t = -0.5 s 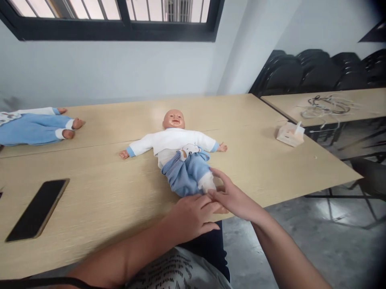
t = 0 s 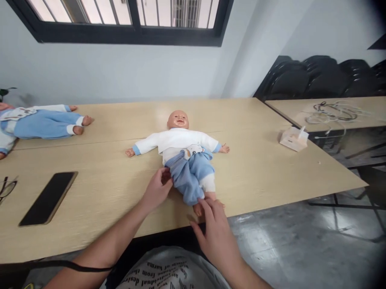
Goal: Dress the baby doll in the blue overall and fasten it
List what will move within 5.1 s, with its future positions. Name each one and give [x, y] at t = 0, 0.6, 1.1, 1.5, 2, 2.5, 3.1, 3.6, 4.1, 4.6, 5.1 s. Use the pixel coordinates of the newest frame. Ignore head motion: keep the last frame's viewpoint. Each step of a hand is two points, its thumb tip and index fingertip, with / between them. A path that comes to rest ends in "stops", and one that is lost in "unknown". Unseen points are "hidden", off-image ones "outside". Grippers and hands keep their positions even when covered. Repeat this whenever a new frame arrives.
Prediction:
baby doll in white top: [182, 153] [183, 152] [189, 154] [186, 157] [182, 158] [178, 156] stops
blue doll overall: [189, 172] [194, 168] [194, 164] [191, 169] [183, 170] [176, 171] [172, 170] stops
left hand: [173, 177]/[171, 170] [178, 176]/[176, 177] [165, 156]/[166, 157] [170, 163]/[164, 160] [164, 188]/[154, 175] [176, 224]/[182, 214] [155, 221]/[158, 210] [157, 214]/[154, 201] [138, 204]/[139, 191] [124, 207]/[132, 197] [151, 225]/[153, 205]
right hand: [196, 216]/[198, 199] [226, 184]/[222, 181] [244, 209]/[245, 202] [183, 233]/[193, 230] [221, 182]/[216, 177] [201, 171]/[197, 172] [208, 156]/[203, 162] [183, 188]/[181, 182] unknown

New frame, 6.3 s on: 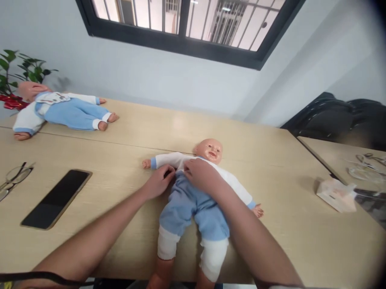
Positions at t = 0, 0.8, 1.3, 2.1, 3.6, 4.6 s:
baby doll in white top: [199, 189] [199, 189] [199, 189] [199, 189] [196, 197] [191, 204]
blue doll overall: [193, 204] [191, 204] [191, 205] [194, 204] [191, 209] [192, 217]
left hand: [176, 173]/[176, 176] [178, 174]/[178, 177] [180, 177]/[180, 178] [174, 178]/[175, 171] [166, 177]/[168, 173] [167, 173]/[166, 168]
right hand: [184, 172]/[185, 174] [198, 179]/[191, 173] [197, 180]/[194, 178] [201, 178]/[203, 174] [165, 169]/[157, 164] [165, 176]/[165, 182]

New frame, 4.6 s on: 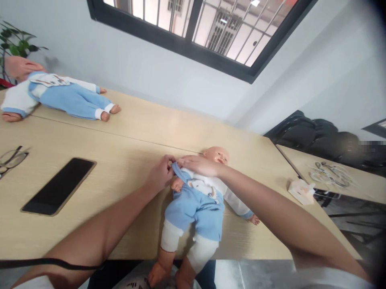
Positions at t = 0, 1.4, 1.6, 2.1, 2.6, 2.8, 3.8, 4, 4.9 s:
baby doll in white top: [200, 193] [198, 190] [199, 190] [205, 193] [207, 198] [207, 198] [208, 185] [212, 186] [209, 184]
blue doll overall: [197, 205] [195, 205] [196, 205] [198, 211] [203, 215] [207, 214] [203, 196] [209, 197] [213, 199]
left hand: [174, 166]/[173, 162] [162, 176]/[162, 170] [162, 183]/[160, 174] [189, 182]/[187, 172] [219, 193]/[216, 188] [223, 193]/[219, 186] [215, 170]/[218, 168] [219, 171]/[220, 173] [217, 170]/[217, 173]
right hand: [179, 167]/[176, 173] [197, 155]/[203, 162] [212, 176]/[218, 187] [224, 204]/[222, 206] [228, 199]/[225, 196] [232, 194]/[229, 191] [250, 192]/[268, 182] [237, 173]/[244, 160] [229, 176]/[227, 183]

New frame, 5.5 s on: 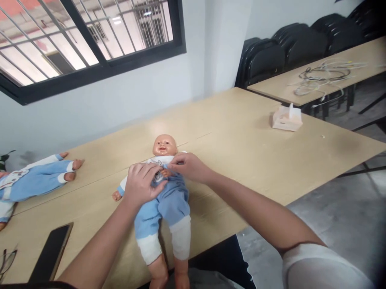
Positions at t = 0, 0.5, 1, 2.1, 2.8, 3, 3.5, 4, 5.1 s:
baby doll in white top: [163, 183] [164, 183] [165, 183] [161, 183] [160, 177] [162, 178] [165, 175] [161, 176] [154, 196]
blue doll overall: [163, 200] [165, 201] [166, 203] [166, 203] [161, 196] [163, 198] [161, 186] [160, 187] [158, 202]
left hand: [165, 178]/[162, 169] [172, 175]/[166, 170] [173, 180]/[170, 173] [170, 192]/[170, 185] [155, 171]/[146, 161] [162, 175]/[154, 167] [200, 186]/[205, 180] [137, 221]/[138, 220] [140, 243]/[146, 239]
right hand: [168, 167]/[172, 173] [177, 169]/[183, 172] [188, 173]/[190, 173] [178, 147]/[180, 150] [183, 161]/[187, 161] [179, 158]/[184, 157] [189, 163]/[191, 153] [161, 237]/[151, 228] [147, 276]/[143, 264]

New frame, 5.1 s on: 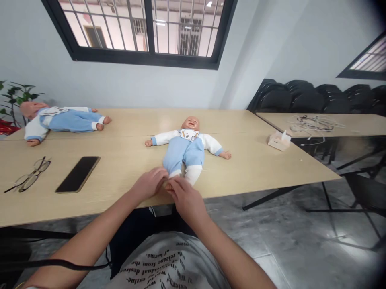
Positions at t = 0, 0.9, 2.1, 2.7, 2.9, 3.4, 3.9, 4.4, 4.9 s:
blue doll overall: [185, 152] [185, 154] [185, 155] [186, 156] [187, 156] [190, 154] [193, 155] [189, 158] [189, 160]
left hand: [164, 176]/[166, 177] [158, 183]/[158, 183] [184, 198]/[185, 191] [188, 197]/[190, 193] [200, 200]/[203, 196] [210, 178]/[214, 168] [190, 153]/[191, 148] [178, 149]/[172, 146] [174, 147]/[172, 146]
right hand: [170, 190]/[167, 184] [167, 199]/[165, 191] [194, 188]/[193, 193] [195, 200]/[195, 203] [219, 167]/[218, 175] [220, 149]/[221, 153] [215, 148]/[211, 151] [204, 150]/[204, 153] [204, 150]/[203, 154]

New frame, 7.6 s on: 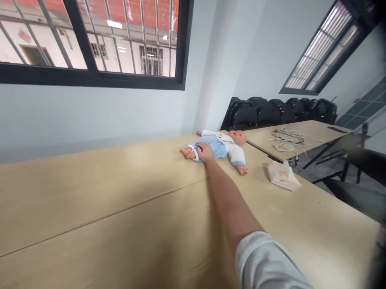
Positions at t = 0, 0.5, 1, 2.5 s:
right hand: [198, 147]/[195, 145] [208, 159]/[203, 156] [172, 229]/[163, 233] [165, 226]/[160, 228]

